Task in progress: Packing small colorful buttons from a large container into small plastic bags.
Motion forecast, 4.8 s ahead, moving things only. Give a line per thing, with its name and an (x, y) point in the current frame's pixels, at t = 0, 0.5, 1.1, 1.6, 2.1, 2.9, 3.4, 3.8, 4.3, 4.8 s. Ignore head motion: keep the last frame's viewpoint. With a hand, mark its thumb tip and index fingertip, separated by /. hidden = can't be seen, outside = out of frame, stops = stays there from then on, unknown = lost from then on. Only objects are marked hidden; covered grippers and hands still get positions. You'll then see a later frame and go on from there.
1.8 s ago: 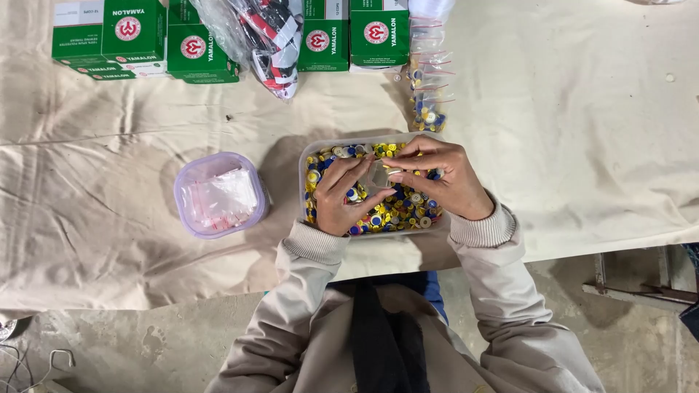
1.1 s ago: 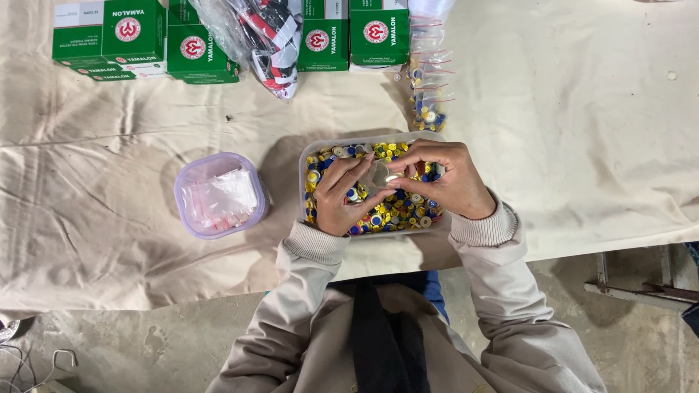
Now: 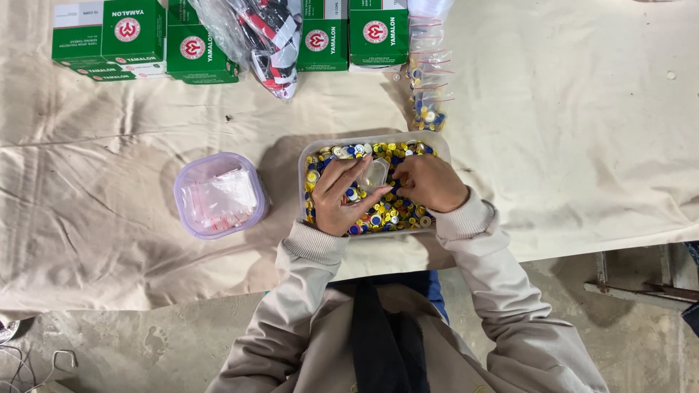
blue and yellow buttons: hidden hidden (394, 168) (389, 168) (382, 171) (375, 166) hidden hidden hidden hidden
yellow buttons: hidden hidden hidden hidden hidden hidden hidden hidden (405, 162) (392, 168)
right hand: (396, 189)/(396, 178) (390, 187)/(391, 184) (398, 171)/(396, 164) (392, 172)/(391, 165) (375, 164)/(382, 159) (374, 163)/(381, 159) (393, 180)/(391, 171) (388, 181)/(387, 177) (403, 169)/(400, 157) (390, 174)/(384, 163)

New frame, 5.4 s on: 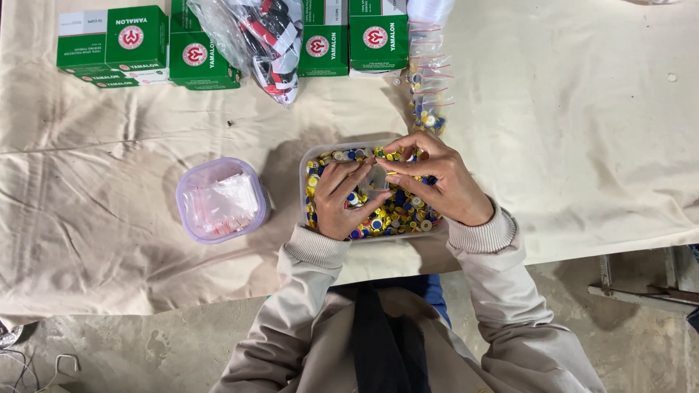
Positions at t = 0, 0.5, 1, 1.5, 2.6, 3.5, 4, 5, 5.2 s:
small yellow button: hidden hidden hidden (395, 174) (376, 185) hidden hidden hidden hidden
white, yellow and blue buttons: hidden hidden hidden hidden hidden hidden (404, 165) (391, 175) (391, 176)
right hand: (391, 174)/(376, 161) (397, 177)/(394, 174) (390, 191)/(392, 190) (394, 180)/(396, 173) (385, 174)/(387, 162) (393, 176)/(396, 172) (405, 170)/(399, 158) (393, 177)/(389, 168) (392, 177)/(388, 168)

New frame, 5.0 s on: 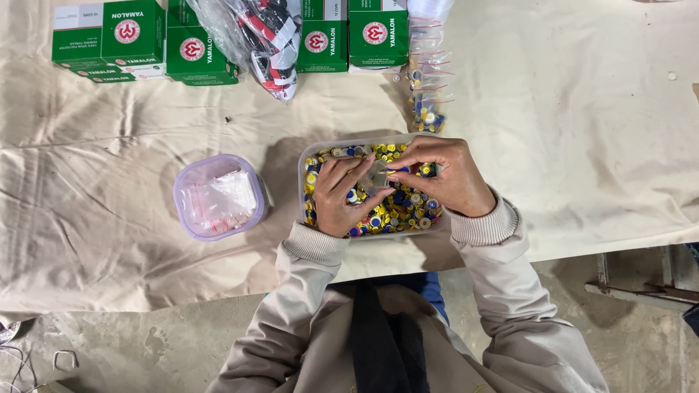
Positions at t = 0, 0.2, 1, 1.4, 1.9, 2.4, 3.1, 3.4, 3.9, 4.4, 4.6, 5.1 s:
blue and yellow buttons: hidden hidden hidden hidden hidden hidden (402, 168) (396, 169) (392, 175) (391, 174) (391, 177) (378, 177)
right hand: (392, 174)/(388, 165) (391, 174)/(387, 165) (389, 178)/(392, 169) (391, 172)/(384, 162) (396, 165)/(393, 163) (384, 179)/(395, 179) (403, 172)/(405, 165) (397, 173)/(398, 167) (393, 177)/(391, 172) (395, 175)/(397, 170) (394, 178)/(395, 173) (387, 166)/(396, 160)

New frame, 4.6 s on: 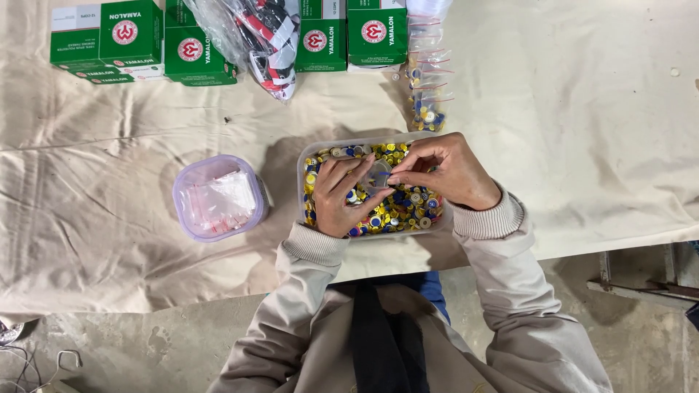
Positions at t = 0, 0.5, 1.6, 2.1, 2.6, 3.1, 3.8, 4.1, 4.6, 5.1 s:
blue buttons: hidden hidden hidden (403, 169) (389, 171) (388, 170) (374, 176) hidden hidden hidden
right hand: (392, 178)/(394, 173) (386, 166)/(395, 159) (391, 186)/(392, 183) (407, 167)/(404, 159) (391, 175)/(384, 164) (387, 175)/(386, 163) (373, 179)/(381, 164) (400, 158)/(395, 156) (387, 189)/(388, 186) (403, 173)/(400, 165)

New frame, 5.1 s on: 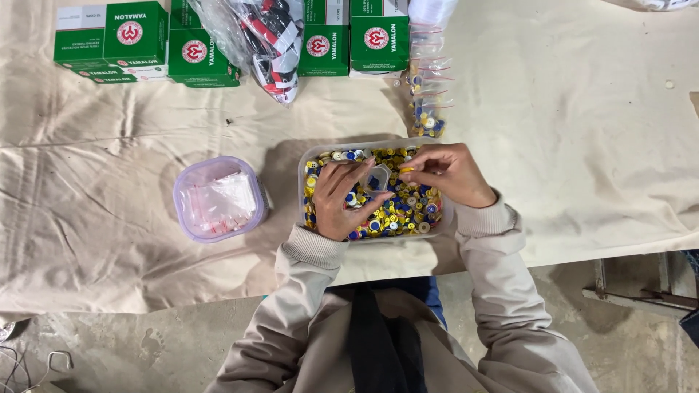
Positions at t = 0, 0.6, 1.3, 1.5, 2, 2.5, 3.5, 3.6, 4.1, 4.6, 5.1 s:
orange and yellow buttons: (406, 169) (392, 174) (392, 172) (378, 175) hidden hidden hidden hidden hidden hidden hidden
blue and yellow buttons: hidden hidden hidden hidden hidden hidden (395, 178) (393, 176) (388, 163) (389, 168) (392, 169)
right hand: (404, 176)/(401, 168) (390, 177)/(389, 167) (387, 178)/(386, 167) (378, 178)/(379, 167) (401, 152)/(397, 146) (385, 190)/(384, 186) (387, 186)/(385, 181) (388, 184)/(386, 180) (381, 166)/(380, 156) (382, 173)/(378, 163) (388, 171)/(383, 164)

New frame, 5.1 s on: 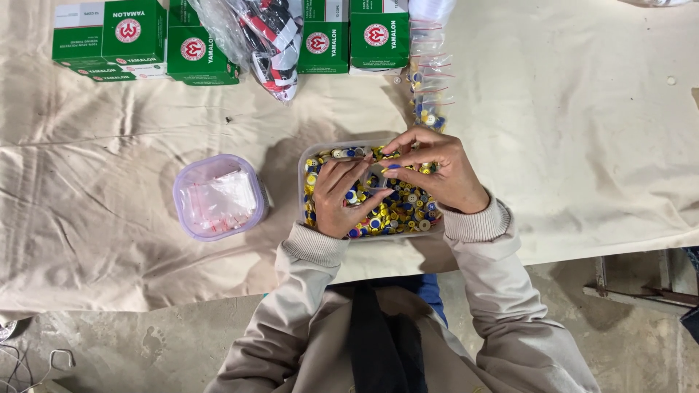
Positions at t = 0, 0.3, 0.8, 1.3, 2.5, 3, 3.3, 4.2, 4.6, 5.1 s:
blue and yellow buttons: hidden hidden hidden (395, 189) (394, 176) (394, 178) (393, 179) (390, 179) (388, 174) (383, 173)
right hand: (388, 170)/(383, 163) (381, 184)/(381, 149) (388, 214)/(392, 200) (395, 192)/(391, 188) (398, 180)/(393, 172) (398, 180)/(387, 169) (398, 179)/(386, 169) (392, 176)/(389, 174) (392, 174)/(388, 169) (383, 171)/(376, 156)

